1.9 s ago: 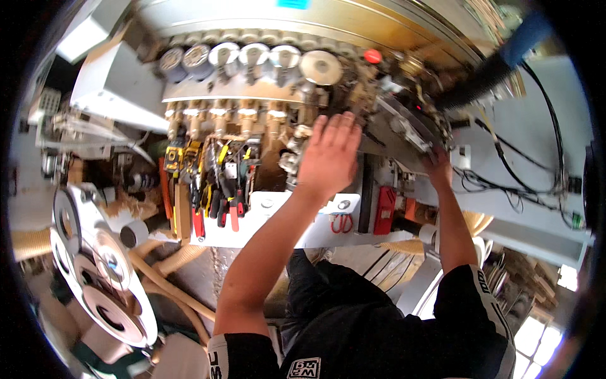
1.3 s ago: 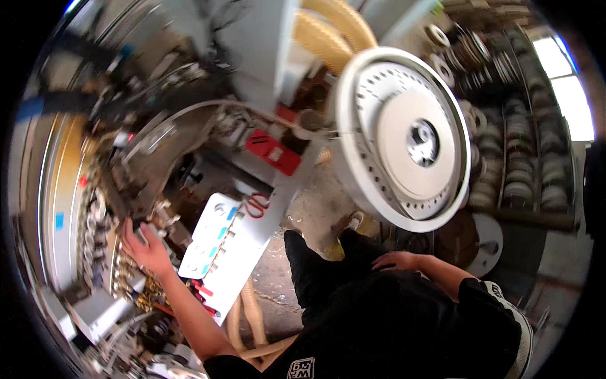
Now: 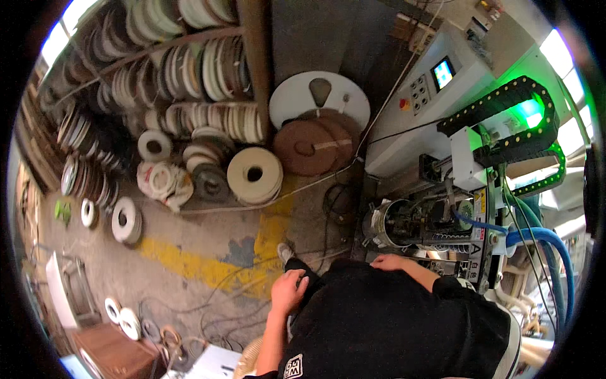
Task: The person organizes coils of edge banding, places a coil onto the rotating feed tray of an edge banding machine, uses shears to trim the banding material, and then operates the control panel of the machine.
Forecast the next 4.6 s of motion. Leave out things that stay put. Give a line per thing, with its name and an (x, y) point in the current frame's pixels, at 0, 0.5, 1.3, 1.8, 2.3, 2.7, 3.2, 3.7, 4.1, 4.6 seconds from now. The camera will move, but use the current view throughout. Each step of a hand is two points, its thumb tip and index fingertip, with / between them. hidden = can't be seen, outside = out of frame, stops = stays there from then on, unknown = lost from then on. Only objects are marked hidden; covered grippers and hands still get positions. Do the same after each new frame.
left hand: (307, 278)/(302, 273) (316, 200)/(316, 196) (397, 99)/(399, 99) (428, 82)/(431, 79) (430, 84)/(433, 79) (425, 82)/(427, 80) (429, 82)/(431, 79) (428, 81)/(431, 79) (427, 84)/(429, 82) (427, 87)/(429, 87)
right hand: (370, 266)/(374, 266) (368, 276)/(364, 276) (360, 220)/(354, 229) (347, 221)/(344, 230) (351, 217)/(344, 227) (348, 224)/(343, 232) (351, 217)/(346, 226) stops

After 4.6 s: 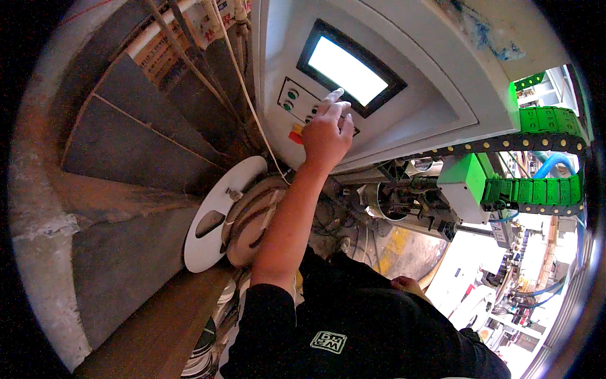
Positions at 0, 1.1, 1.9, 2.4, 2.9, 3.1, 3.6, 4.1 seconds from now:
left hand: (348, 116)/(346, 105) (308, 293)/(303, 294) (368, 341)/(368, 337) outside/(349, 377) (368, 365)/(370, 363) outside/(358, 378) outside outside
right hand: (393, 283)/(392, 283) (398, 260)/(396, 260) (333, 266)/(339, 264) (316, 363)/(307, 358) (290, 378)/(287, 375) outside outside outside

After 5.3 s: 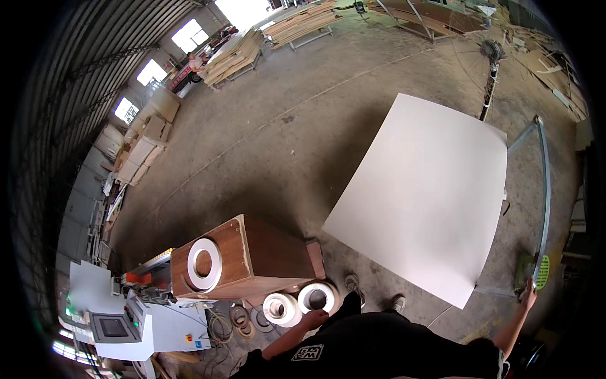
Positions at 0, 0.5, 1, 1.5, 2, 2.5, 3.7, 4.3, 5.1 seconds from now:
metal trolley with a white board top: (428, 189) (400, 181) (365, 160) (333, 133) (307, 114) (295, 98) (317, 79) (334, 80) (338, 60)
left hand: (327, 316)/(326, 316) (346, 286)/(346, 286) (362, 262)/(366, 253) (314, 203)/(309, 184) (271, 162)/(260, 155) (257, 136)/(247, 132) (351, 100)/(346, 106) (367, 124)/(368, 128) (296, 131)/(297, 133)
right hand: (530, 280)/(528, 281) (485, 300)/(484, 304) (391, 262)/(392, 265) (363, 201)/(362, 209) (395, 158)/(397, 163) (402, 141)/(402, 144) (367, 38)/(371, 43) (385, 33)/(387, 32) (311, 89)/(316, 91)

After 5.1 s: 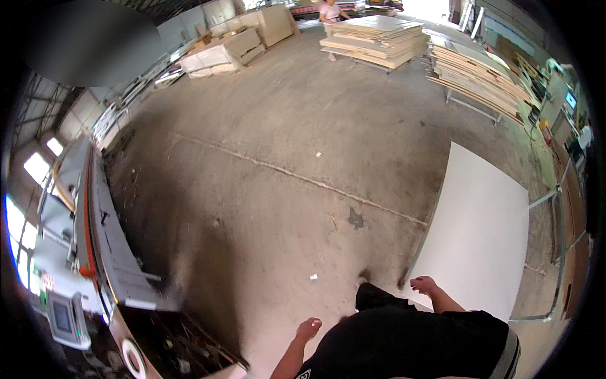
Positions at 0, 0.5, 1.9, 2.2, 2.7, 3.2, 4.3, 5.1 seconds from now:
left hand: (318, 324)/(318, 323) (269, 265)/(269, 269) (266, 115)/(265, 118) (269, 101)/(268, 103) (273, 68)/(274, 69) (282, 63)/(282, 66) (321, 28)/(321, 30) (331, 31)/(332, 32)
right hand: (410, 282)/(410, 285) (362, 241)/(364, 245) (322, 76)/(321, 79) (318, 84)/(319, 86) (309, 73)/(310, 76) (319, 50)/(320, 52) (340, 29)/(343, 30) (339, 32)/(343, 34)

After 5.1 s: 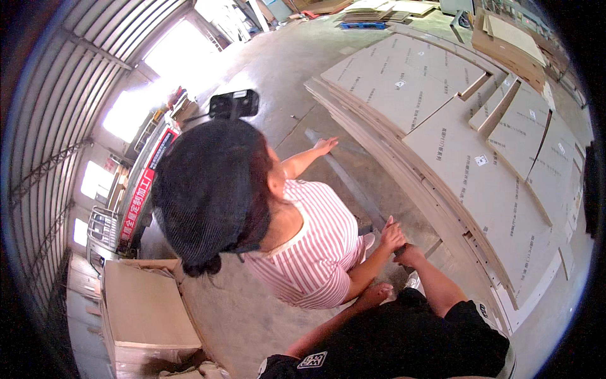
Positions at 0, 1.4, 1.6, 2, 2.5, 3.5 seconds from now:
trolley stacked with grey wooden panels: (464, 142) (471, 151) (467, 151) (458, 150) (445, 146) (411, 164)
left hand: (388, 294)/(390, 289) (347, 336)/(347, 332) (349, 312)/(350, 308) (351, 216)/(361, 203) (357, 237)/(363, 230) (358, 280)/(361, 272)
right hand: (392, 261)/(400, 252) (403, 251)/(410, 242) (403, 256)/(412, 246) (404, 280)/(414, 268) (413, 292)/(423, 285) (422, 313)/(432, 297)

